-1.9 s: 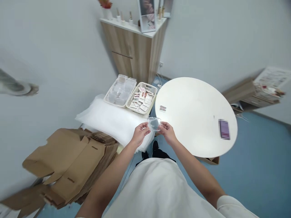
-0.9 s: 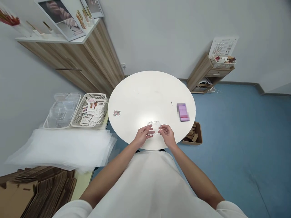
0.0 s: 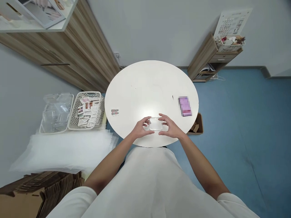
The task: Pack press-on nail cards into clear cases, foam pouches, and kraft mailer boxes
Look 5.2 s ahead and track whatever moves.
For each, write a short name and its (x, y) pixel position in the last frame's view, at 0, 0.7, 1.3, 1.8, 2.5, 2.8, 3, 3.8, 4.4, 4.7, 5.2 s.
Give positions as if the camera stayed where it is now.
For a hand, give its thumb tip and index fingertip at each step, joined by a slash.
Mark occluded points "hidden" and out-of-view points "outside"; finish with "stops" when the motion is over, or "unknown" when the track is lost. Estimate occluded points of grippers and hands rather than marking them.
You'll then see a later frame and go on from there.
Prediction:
press-on nail card: (115, 112) (115, 112) (115, 112) (115, 112) (115, 112) (115, 112) (115, 112) (115, 113) (119, 115) (132, 120) (154, 127)
left hand: (153, 133)/(152, 118) (152, 135)/(151, 120) (150, 132)/(148, 127) (151, 132)/(148, 127) (152, 130)/(149, 127) (152, 130)/(149, 127) (149, 130)/(146, 127) (114, 118)/(112, 109) (118, 120)/(116, 111) (130, 126)/(129, 115) (151, 134)/(151, 123)
right hand: (160, 135)/(159, 121) (158, 134)/(158, 125) (160, 118)/(157, 119) (158, 131)/(160, 124) (159, 129)/(161, 123) (159, 129)/(161, 124) (159, 128)/(162, 123) (120, 117)/(120, 110) (124, 118)/(123, 111) (137, 125)/(136, 115) (158, 133)/(158, 124)

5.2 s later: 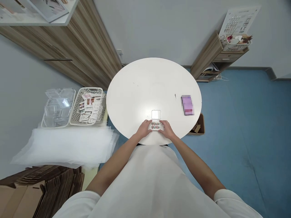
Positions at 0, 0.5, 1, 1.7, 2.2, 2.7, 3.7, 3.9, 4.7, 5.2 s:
clear plastic hinged case: (156, 120) (156, 120) (156, 120) (156, 122) (160, 123) (162, 125) (162, 125) (163, 125) (154, 124) (129, 116)
press-on nail card: (156, 125) (156, 125) (156, 125) (156, 126) (160, 127) (162, 128) (162, 126) (163, 126) (155, 124) (129, 117)
left hand: (152, 132)/(153, 121) (152, 131)/(154, 121) (152, 130)/(151, 122) (153, 129)/(153, 124) (155, 130)/(154, 125) (157, 130)/(157, 127) (156, 127)/(157, 126) (158, 129)/(156, 125) (150, 129)/(149, 124) (127, 122)/(125, 117)
right hand: (159, 131)/(159, 122) (160, 130)/(159, 122) (160, 131)/(161, 120) (162, 129)/(161, 121) (166, 122)/(164, 120) (167, 121)/(165, 119) (167, 128)/(167, 123) (168, 128)/(168, 123) (158, 127)/(160, 123) (133, 121)/(135, 115)

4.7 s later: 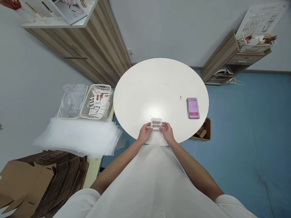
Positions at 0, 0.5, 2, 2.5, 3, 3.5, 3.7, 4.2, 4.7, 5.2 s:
clear plastic hinged case: (156, 124) (132, 114) (123, 106) stops
press-on nail card: (156, 124) (132, 114) hidden (123, 106) stops
white foam pouch: (80, 135) (80, 135) (80, 135) (80, 135) (80, 135) (80, 135) (80, 135) (77, 137) (91, 129) (137, 117)
left hand: (152, 128)/(151, 123) (131, 119)/(129, 114) (121, 115)/(119, 108) (124, 122)/(122, 117) (113, 137)/(112, 133) (98, 142)/(95, 138) (99, 144)/(94, 140) (98, 144)/(94, 140) (100, 134)/(93, 135) (132, 126)/(133, 122)
right hand: (160, 127)/(162, 124) (136, 119)/(139, 113) (124, 114)/(130, 106) (133, 121)/(137, 113) (126, 127)/(126, 124) (100, 135)/(98, 129) (97, 135)/(96, 126) (92, 130)/(93, 131) (103, 126)/(99, 124) (150, 121)/(150, 115)

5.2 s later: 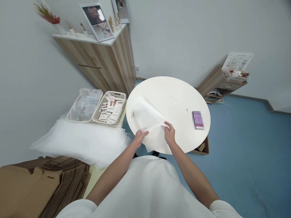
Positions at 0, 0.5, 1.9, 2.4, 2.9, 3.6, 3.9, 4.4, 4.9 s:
clear plastic hinged case: (133, 113) (133, 113) (133, 113) (137, 114) (153, 119) (166, 134) stops
press-on nail card: (136, 114) (136, 114) (136, 114) (136, 115) (153, 120) (166, 135) stops
white foam pouch: (151, 124) (165, 124) (164, 121) stops
left hand: (149, 132)/(147, 129) (158, 131)/(154, 126) (133, 118)/(130, 113) (134, 119)/(133, 115) (148, 124)/(149, 119) (161, 138)/(163, 134) (163, 141)/(163, 135) (159, 141)/(160, 141) (158, 136)/(159, 137)
right hand: (166, 128)/(165, 123) (179, 133)/(177, 129) (143, 123)/(143, 115) (140, 122)/(142, 115) (158, 127)/(158, 121) (172, 140)/(169, 136) (168, 144)/(168, 140) (168, 142)/(168, 143) (173, 139)/(172, 142)

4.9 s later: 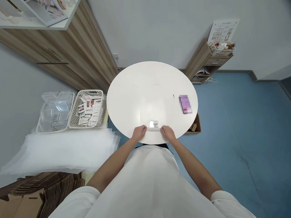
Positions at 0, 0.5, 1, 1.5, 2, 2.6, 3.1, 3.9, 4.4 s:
white foam pouch: (153, 111) (153, 110) (152, 115) (151, 112) (150, 115) (149, 117) (150, 120) stops
left hand: (146, 129)/(147, 129) (148, 127)/(152, 125) (151, 134)/(152, 130) (150, 122)/(149, 121) (144, 124)/(145, 122) (148, 131)/(150, 123) (148, 133)/(150, 128) (142, 118)/(139, 114) (149, 128)/(152, 121)
right hand: (162, 129)/(162, 131) (160, 128)/(157, 126) (156, 134)/(155, 130) (156, 121)/(156, 122) (157, 119)/(156, 120) (155, 132)/(153, 124) (154, 134)/(154, 129) (163, 119)/(163, 115) (158, 123)/(165, 118)

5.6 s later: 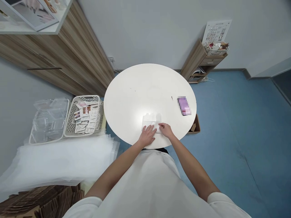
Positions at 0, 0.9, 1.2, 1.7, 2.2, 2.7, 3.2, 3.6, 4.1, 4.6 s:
white foam pouch: (151, 122) (146, 124) (149, 123) (149, 122) (149, 121) (149, 129) (149, 126) (150, 127) (150, 126) (141, 123)
left hand: (154, 138)/(158, 129) (143, 130)/(141, 130) (146, 130)/(145, 130) (152, 139)/(154, 131) (150, 134)/(152, 126) (147, 139)/(151, 131) (146, 129)/(145, 123) (146, 128)/(144, 124) (145, 129)/(144, 127) (139, 128)/(136, 124)
right hand: (160, 127)/(158, 124) (153, 131)/(152, 122) (152, 131)/(152, 123) (152, 127)/(152, 123) (150, 135)/(150, 124) (152, 139)/(148, 132) (152, 126)/(151, 122) (155, 125)/(157, 121) (154, 127)/(155, 125) (145, 127)/(146, 121)

